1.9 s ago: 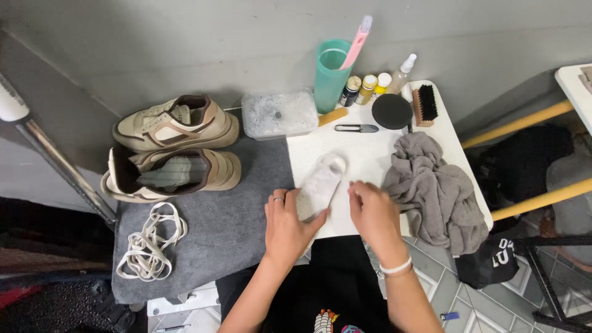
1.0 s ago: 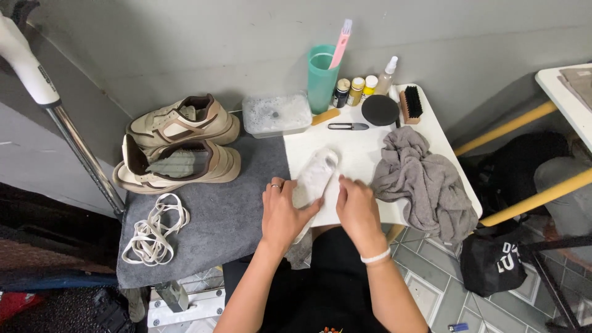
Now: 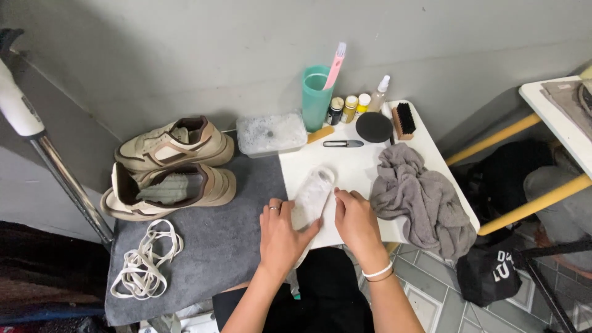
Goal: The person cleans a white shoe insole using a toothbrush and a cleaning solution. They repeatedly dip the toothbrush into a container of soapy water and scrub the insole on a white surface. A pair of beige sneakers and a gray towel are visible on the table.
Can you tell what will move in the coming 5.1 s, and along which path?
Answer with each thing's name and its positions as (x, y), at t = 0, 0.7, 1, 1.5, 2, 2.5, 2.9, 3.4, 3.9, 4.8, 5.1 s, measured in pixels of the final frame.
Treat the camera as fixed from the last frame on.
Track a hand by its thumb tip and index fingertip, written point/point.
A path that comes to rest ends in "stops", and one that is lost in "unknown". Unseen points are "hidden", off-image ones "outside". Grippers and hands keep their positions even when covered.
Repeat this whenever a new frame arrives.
right hand: (340, 199)/(334, 195) (342, 208)/(338, 197) (338, 202)/(333, 191) (339, 202)/(333, 192) (340, 200)/(334, 188) (343, 203)/(334, 193) (345, 201)/(342, 204) (340, 198)/(334, 195) (335, 198)/(331, 202) (334, 196)/(335, 201) (335, 193)/(333, 196)

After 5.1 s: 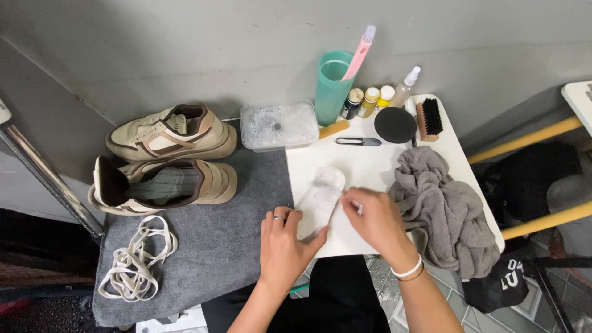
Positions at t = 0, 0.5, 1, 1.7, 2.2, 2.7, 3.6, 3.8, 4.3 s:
white toothbrush: (339, 193) (334, 204) (348, 196) (353, 199) (356, 200) (350, 204) (350, 193) (345, 196) (344, 187)
right hand: (344, 202)/(342, 204) (341, 210)/(343, 219) (352, 207)/(349, 209) (359, 209)/(356, 214) (366, 210)/(360, 211) (356, 215)/(351, 215) (355, 202)/(354, 203) (350, 205)/(347, 206) (352, 197)/(348, 194)

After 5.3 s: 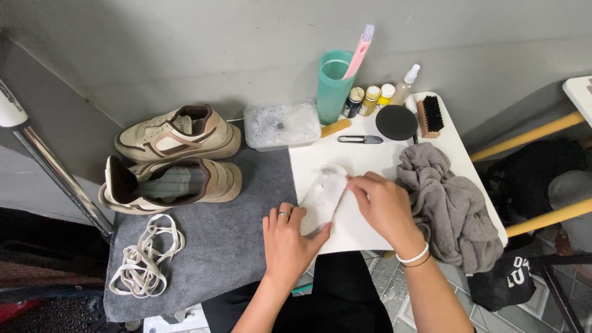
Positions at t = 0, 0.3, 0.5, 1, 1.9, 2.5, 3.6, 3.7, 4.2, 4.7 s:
white toothbrush: (344, 178) (346, 182) (340, 189) (351, 186) (340, 181) (317, 145) (311, 154) (315, 158) (296, 120) (323, 142)
right hand: (354, 187)/(347, 188) (359, 194)/(352, 186) (352, 202)/(342, 192) (360, 198)/(351, 191) (351, 191)/(341, 189) (327, 160)/(321, 145) (320, 169)/(316, 161) (323, 173)/(320, 167) (330, 131)/(317, 135) (334, 146)/(326, 146)

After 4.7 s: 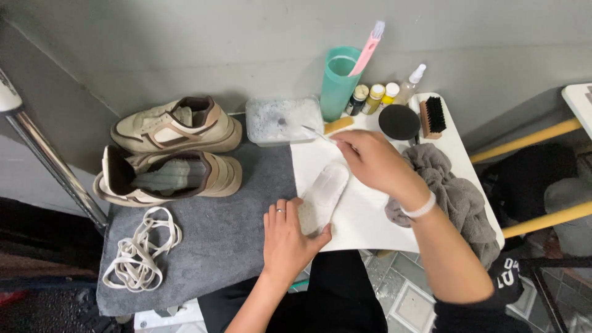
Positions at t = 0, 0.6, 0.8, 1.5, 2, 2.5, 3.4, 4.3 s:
white toothbrush: (326, 138) (349, 181) (351, 171) (356, 176) (359, 184) (361, 188) (360, 189) (352, 192)
right hand: (338, 142)/(329, 142) (366, 191)/(361, 193) (365, 182)/(359, 182) (369, 188)/(362, 188) (373, 196)/(368, 197) (374, 201)/(370, 205) (373, 202)/(364, 196) (363, 204)/(363, 212)

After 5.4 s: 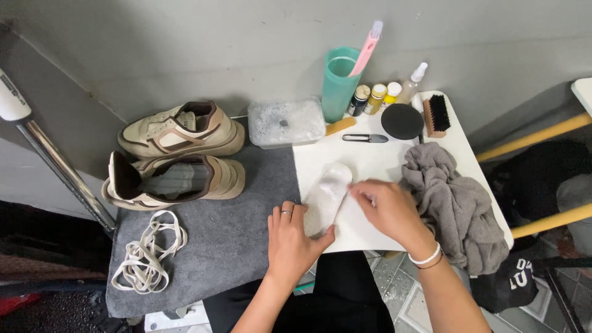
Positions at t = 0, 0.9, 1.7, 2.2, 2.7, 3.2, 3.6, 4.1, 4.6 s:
white toothbrush: (345, 187) (341, 188) (347, 191) (360, 184) (359, 189) (363, 175) (359, 172) (351, 176) (356, 168)
right hand: (354, 193)/(348, 193) (352, 194)/(348, 200) (358, 199)/(357, 205) (372, 195)/(364, 193) (370, 200)/(369, 208) (375, 186)/(367, 183) (370, 183)/(362, 178) (363, 186)/(360, 189) (368, 178)/(360, 173)

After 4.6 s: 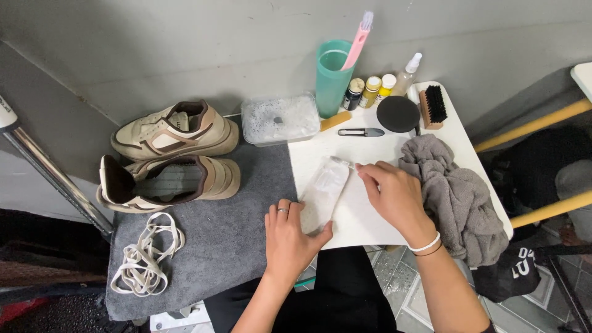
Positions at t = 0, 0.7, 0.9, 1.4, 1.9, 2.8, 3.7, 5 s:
white toothbrush: (352, 165) (359, 170) (355, 178) (349, 192) (355, 174) (335, 202) (306, 150) (299, 121)
left hand: (328, 223)/(302, 207) (328, 224)/(302, 207) (327, 226)/(302, 210) (326, 227)/(302, 210) (327, 226)/(301, 210) (327, 228)/(289, 195) (328, 230)/(294, 199) (328, 228)/(295, 201)
right hand: (365, 174)/(357, 169) (372, 181)/(365, 179) (367, 189)/(362, 197) (362, 204)/(355, 210) (366, 185)/(358, 181) (346, 209)/(334, 212) (321, 171)/(312, 153) (316, 132)/(309, 125)

